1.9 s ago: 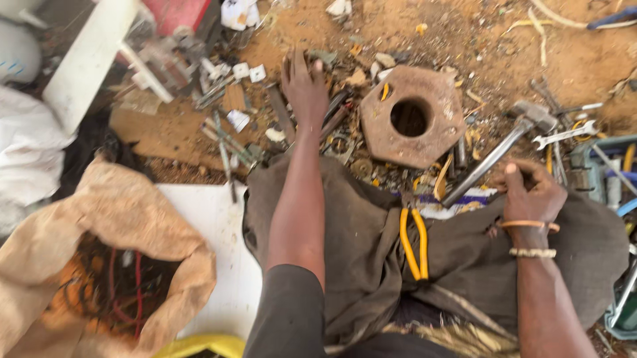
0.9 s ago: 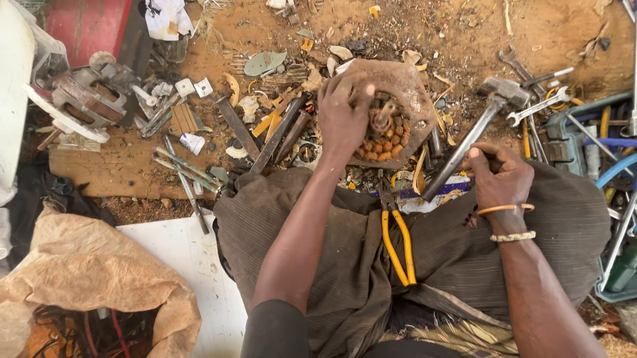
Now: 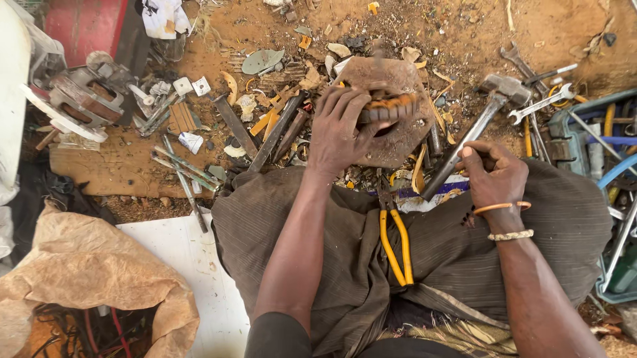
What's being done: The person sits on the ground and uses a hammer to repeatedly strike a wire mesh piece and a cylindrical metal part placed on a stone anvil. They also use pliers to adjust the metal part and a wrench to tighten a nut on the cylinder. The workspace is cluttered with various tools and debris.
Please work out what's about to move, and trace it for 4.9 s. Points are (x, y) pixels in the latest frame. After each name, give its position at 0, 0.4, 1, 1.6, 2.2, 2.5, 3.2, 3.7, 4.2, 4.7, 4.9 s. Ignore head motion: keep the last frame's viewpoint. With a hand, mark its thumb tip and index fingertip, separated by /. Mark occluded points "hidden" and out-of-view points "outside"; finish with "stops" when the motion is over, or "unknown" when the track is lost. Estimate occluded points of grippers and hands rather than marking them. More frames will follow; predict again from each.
metal-handled hammer: (479, 127) (479, 127) (479, 127) (479, 127) (479, 127) (479, 127) (486, 122) (477, 130) (442, 152) (458, 153) (460, 168)
left hand: (381, 125)/(365, 98) (384, 124)/(363, 112) (334, 94)/(338, 81) (378, 128)/(341, 86) (357, 82)/(347, 73) (360, 122)/(345, 95) (400, 161)/(361, 83) (397, 164)/(362, 83) (401, 154)/(363, 79) (401, 157)/(363, 79) (410, 157)/(368, 81)
right hand: (467, 150)/(466, 143) (465, 150)/(465, 144) (464, 151)/(464, 145) (450, 148)/(449, 142) (444, 148)/(449, 140) (465, 132)/(475, 120) (478, 111)/(479, 111) (445, 153)/(477, 123) (430, 160)/(438, 163) (449, 165)/(445, 169) (446, 187)/(450, 176)

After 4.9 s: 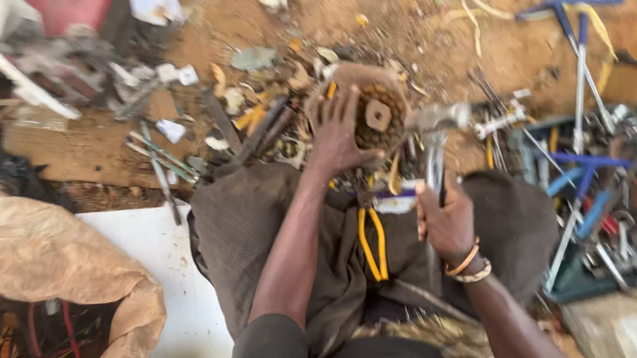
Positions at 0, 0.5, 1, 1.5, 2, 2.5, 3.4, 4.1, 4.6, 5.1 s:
round rusty motor stator with copper coils: (376, 115) (376, 117) (380, 117) (380, 118) (376, 118) (374, 117) (378, 117) (375, 117) (377, 114) (356, 110)
metal-handled hammer: (435, 169) (416, 184) (411, 182) (501, 191) (611, 193) (459, 92) (420, 115) (460, 107) (445, 146) (429, 141)
left hand: (388, 161)/(354, 87) (387, 168)/(357, 91) (381, 162)/(357, 89) (393, 164)/(371, 83) (383, 163)/(365, 86) (387, 165)/(349, 89) (389, 160)/(346, 94) (387, 158)/(352, 93) (381, 109)/(361, 104) (362, 99)/(359, 103)
right hand: (421, 189)/(425, 179) (404, 199)/(409, 190) (401, 191)/(408, 186) (476, 209)/(480, 186) (574, 206)/(556, 208) (448, 138)/(453, 136) (407, 141)/(434, 122) (443, 144)/(455, 127) (440, 121)/(434, 128) (408, 131)/(405, 143)

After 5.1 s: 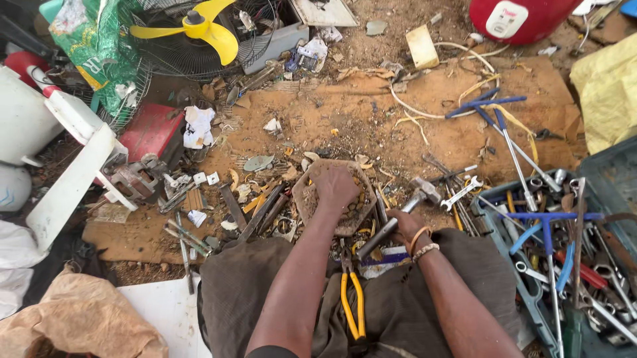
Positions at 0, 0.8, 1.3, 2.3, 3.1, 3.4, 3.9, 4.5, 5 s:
round rusty motor stator with copper coils: (336, 194) (340, 195) (340, 196) (340, 196) (340, 196) (343, 198) (352, 204) (340, 195) (341, 196)
left hand: (344, 186)/(342, 189) (348, 210)/(330, 191) (324, 213)/(321, 208) (186, 343)/(183, 328) (251, 289)/(252, 275) (324, 202)/(316, 196) (334, 207)/(324, 201) (321, 199)/(316, 192) (312, 201)/(308, 196)
right hand: (386, 208)/(389, 219) (403, 200)/(406, 194) (381, 204)/(387, 195) (405, 190)/(413, 179) (398, 199)/(398, 197) (391, 202)/(392, 195) (375, 204)/(380, 190) (346, 220)/(374, 179) (358, 217)/(379, 176)

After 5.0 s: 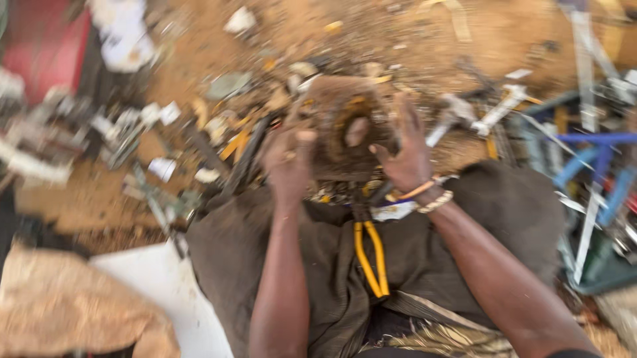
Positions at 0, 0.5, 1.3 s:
left hand: (310, 134)/(303, 126) (260, 138)/(244, 126) (264, 141)/(248, 129)
right hand: (371, 147)/(403, 92) (601, 247)/(607, 241) outside

